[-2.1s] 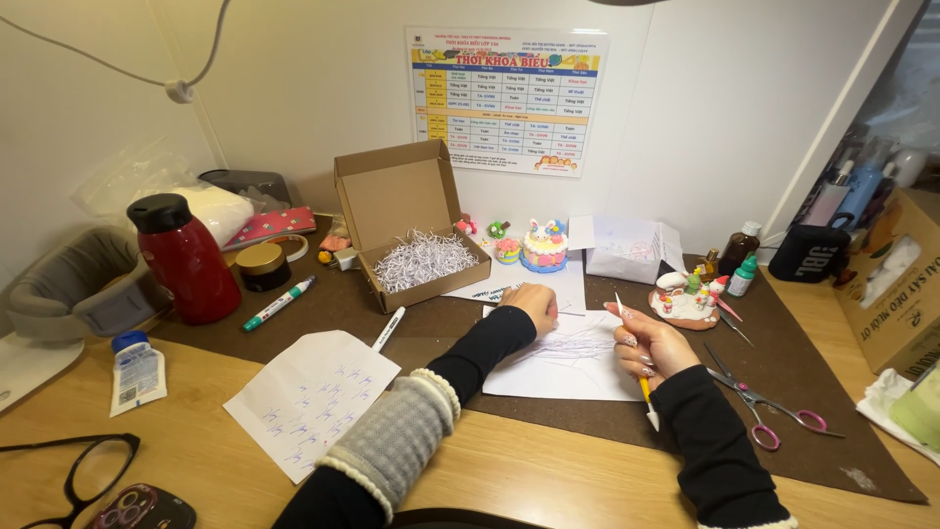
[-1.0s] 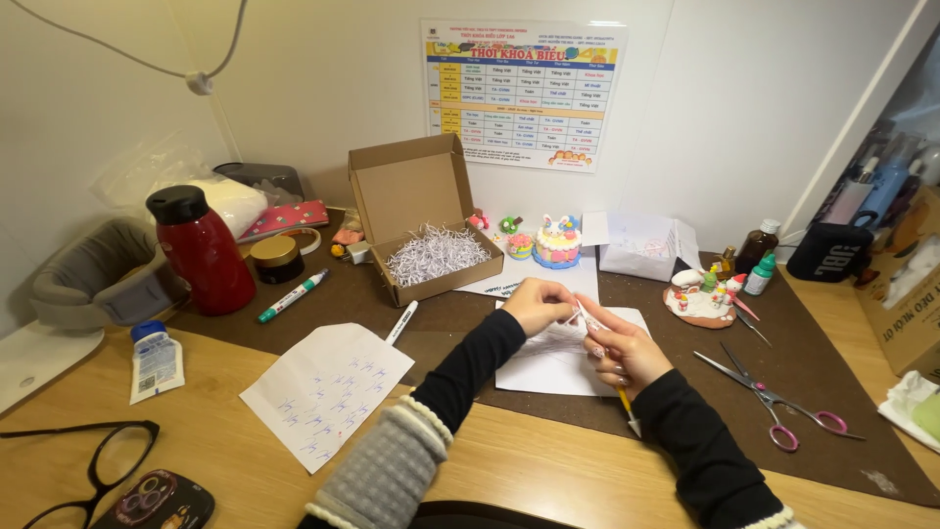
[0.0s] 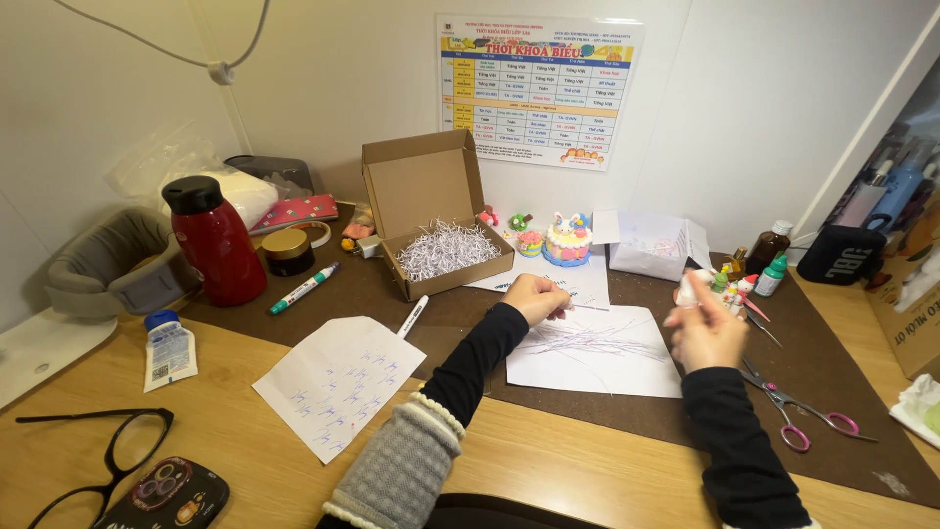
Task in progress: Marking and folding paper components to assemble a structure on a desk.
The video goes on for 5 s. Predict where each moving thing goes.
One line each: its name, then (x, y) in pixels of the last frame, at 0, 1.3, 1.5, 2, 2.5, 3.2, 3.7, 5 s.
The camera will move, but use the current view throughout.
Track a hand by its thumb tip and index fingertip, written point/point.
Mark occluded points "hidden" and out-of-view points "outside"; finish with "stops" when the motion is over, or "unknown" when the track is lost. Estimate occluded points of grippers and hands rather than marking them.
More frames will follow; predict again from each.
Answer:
yellow modeling tool with white tips: (687, 297) (617, 341) (619, 343) (616, 330) (658, 304) (657, 313) (648, 318) (657, 328)
thin white paper strip: (574, 295) (590, 304) (593, 310) (594, 308) (582, 315) hidden hidden hidden
left hand: (570, 305)/(569, 308) (582, 313)/(578, 315) (585, 315)/(579, 317) (594, 309)/(597, 312) (585, 310)/(588, 314) (468, 237)/(476, 223) (567, 368)/(570, 347) (566, 321)/(571, 315)
right hand: (688, 304)/(692, 272) (616, 334)/(601, 305) (622, 336)/(601, 309) (614, 326)/(600, 297) (654, 301)/(650, 270) (663, 316)/(655, 280) (653, 313)/(643, 281) (634, 326)/(644, 336)

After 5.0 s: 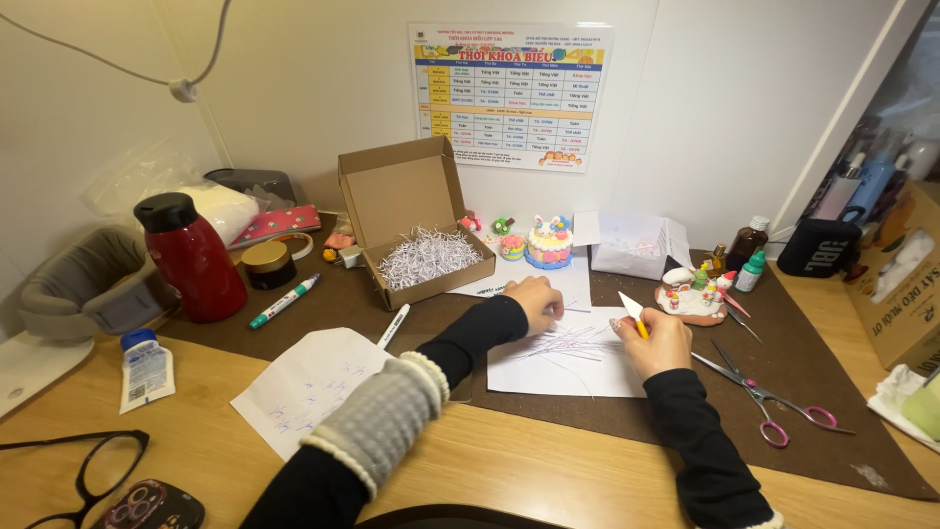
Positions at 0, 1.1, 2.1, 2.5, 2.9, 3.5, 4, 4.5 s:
yellow modeling tool with white tips: (642, 328) (626, 366) (623, 327) (620, 330) (612, 336) (637, 365) (608, 343) (612, 336)
thin white paper strip: (561, 323) (573, 307) (573, 309) (575, 308) (559, 300) (553, 305) (569, 309) (578, 308)
left hand: (552, 323)/(557, 318) (561, 307)/(563, 303) (554, 303)/(557, 301) (557, 302)/(560, 301) (554, 312)/(554, 311) (547, 305)/(546, 307) (582, 336)/(587, 334) (577, 333)/(583, 331)
right hand: (620, 327)/(630, 336) (603, 327)/(589, 305) (618, 323)/(617, 287) (609, 332)/(603, 302) (608, 329)/(595, 289) (613, 313)/(599, 293) (600, 327)/(582, 298) (598, 324)/(588, 290)

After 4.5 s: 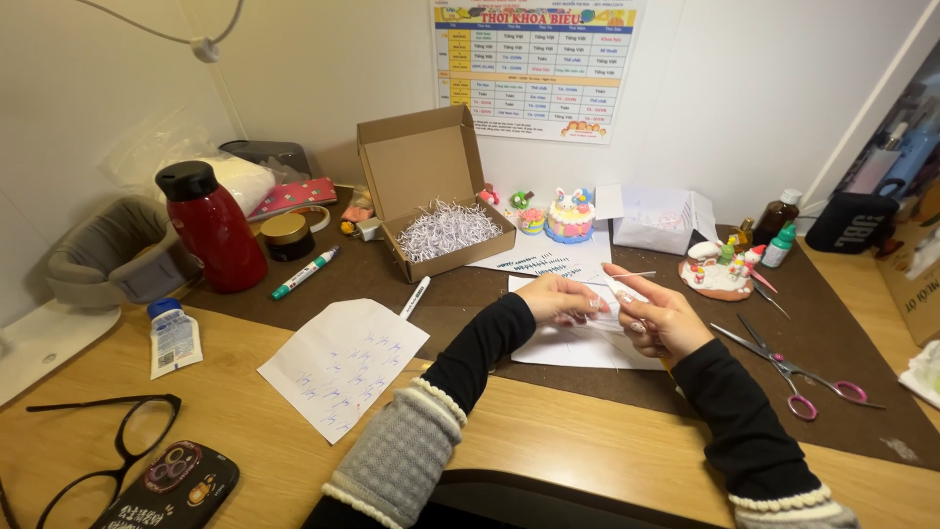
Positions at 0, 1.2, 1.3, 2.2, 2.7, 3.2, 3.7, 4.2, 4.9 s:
yellow modeling tool with white tips: (634, 312) (638, 312) (639, 333) (692, 282) (682, 284) (660, 290) (651, 337) (666, 283) (672, 281)
thin white paper strip: hidden hidden hidden hidden (560, 308) (566, 263) (604, 286) (593, 286) (591, 293)
left hand: (598, 308)/(603, 307) (589, 292)/(596, 296) (590, 294)/(596, 297) (433, 194)/(444, 167) (544, 316)/(546, 309) (559, 259)/(564, 256) (593, 294)/(596, 291) (590, 294)/(589, 297) (589, 294)/(591, 299)
right hand: (622, 299)/(610, 264) (621, 303)/(615, 257) (611, 312)/(596, 278) (678, 283)/(697, 248) (669, 283)/(675, 265) (655, 289)/(656, 268) (634, 289)/(622, 263) (669, 285)/(662, 250) (672, 283)/(663, 250)

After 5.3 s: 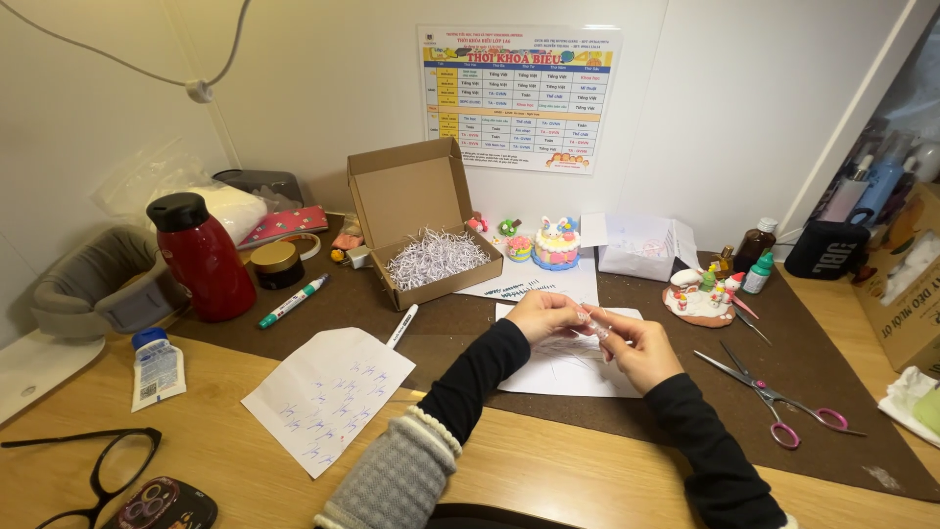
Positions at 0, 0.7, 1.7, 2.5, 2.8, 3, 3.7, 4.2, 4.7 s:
yellow modeling tool with white tips: (605, 339) (616, 337) (629, 334) (632, 369) (616, 366) (634, 329) (629, 372) (649, 313) (624, 333)
thin white paper strip: hidden hidden (573, 279) (603, 308) (578, 319) (595, 308) (580, 311) (568, 339) (583, 329)
left hand: (587, 320)/(591, 318) (426, 231)/(431, 234) (557, 283)/(563, 279) (573, 322)/(577, 320) (572, 316)/(574, 320) (569, 322)/(568, 326) (565, 310)/(570, 311) (566, 334)/(569, 340) (569, 338)/(571, 345)
right hand: (600, 331)/(587, 306) (615, 324)/(604, 297) (612, 330)/(605, 296) (610, 321)/(601, 296) (592, 331)/(580, 307) (644, 320)/(622, 288) (603, 331)/(592, 295) (654, 305)/(648, 272) (627, 326)/(602, 297)

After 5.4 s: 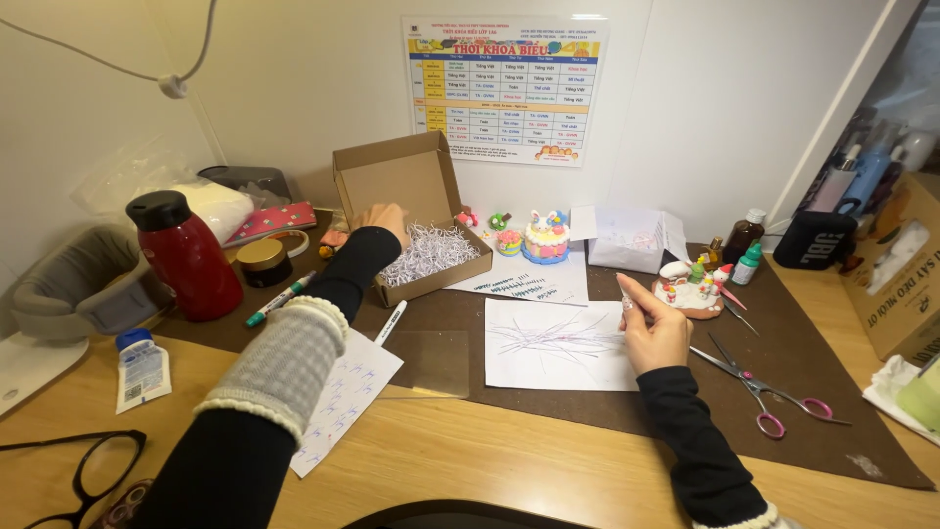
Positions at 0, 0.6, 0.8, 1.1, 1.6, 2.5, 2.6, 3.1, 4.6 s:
yellow modeling tool with white tips: (627, 312) (630, 309) (630, 309) (625, 311) (605, 338) (670, 356) (662, 351) (614, 365) (623, 357)
thin white paper strip: hidden hidden hidden (519, 321) (567, 278) (575, 289) (576, 296) (577, 292) (568, 299)
left hand: (409, 232)/(409, 220) (508, 328)/(513, 322) (505, 309)/(511, 305) (507, 318)/(510, 315) (551, 284)/(555, 279) (552, 299)/(553, 295) (551, 299)/(553, 295) (564, 300)/(566, 295) (552, 297)/(557, 296)
right hand: (632, 305)/(623, 277) (636, 302)/(627, 276) (634, 303)/(625, 276) (629, 306)/(620, 280) (590, 327)/(577, 297) (617, 330)/(610, 287) (613, 330)/(611, 296) (596, 311)/(574, 310) (610, 307)/(621, 273)

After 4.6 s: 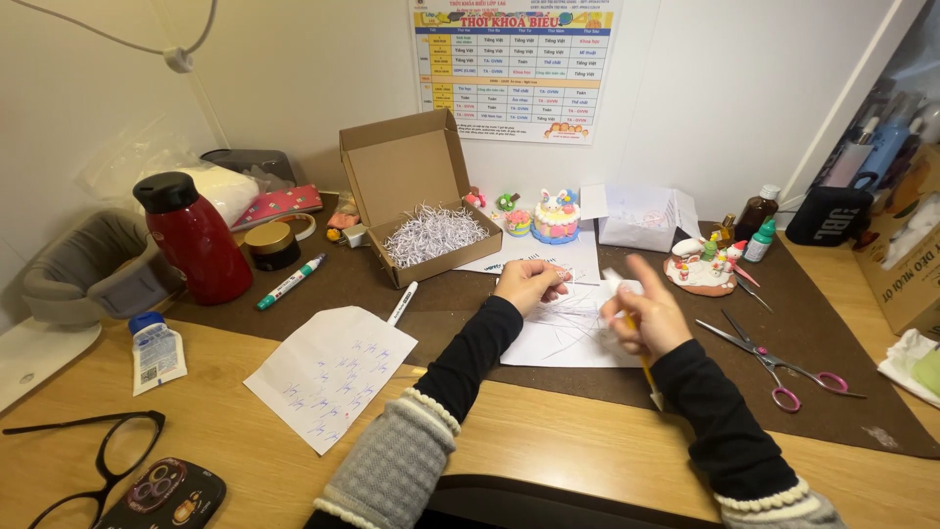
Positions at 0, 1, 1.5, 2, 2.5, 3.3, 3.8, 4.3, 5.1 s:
yellow modeling tool with white tips: (636, 336) (639, 292) (634, 296) (635, 291) (634, 291) (631, 293) (632, 340) (646, 336) (627, 302)
thin white paper strip: (579, 279) (579, 302) (580, 306) hidden hidden hidden hidden hidden hidden
thin white paper strip: hidden hidden hidden hidden hidden (547, 265) (581, 284) (625, 262) (597, 285)
left hand: (562, 277)/(568, 277) (569, 293)/(574, 297) (573, 297)/(576, 302) (415, 214)/(422, 213) (497, 258)/(503, 254) (540, 262)/(537, 262) (560, 280)/(560, 278) (543, 293)/(549, 281) (600, 306)/(595, 309)
right hand: (623, 286)/(634, 252) (645, 289)/(629, 255) (640, 287)/(621, 252) (642, 291)/(626, 258) (640, 288)/(626, 260) (638, 291)/(625, 265) (611, 295)/(596, 262) (631, 280)/(615, 259) (629, 291)/(611, 266)

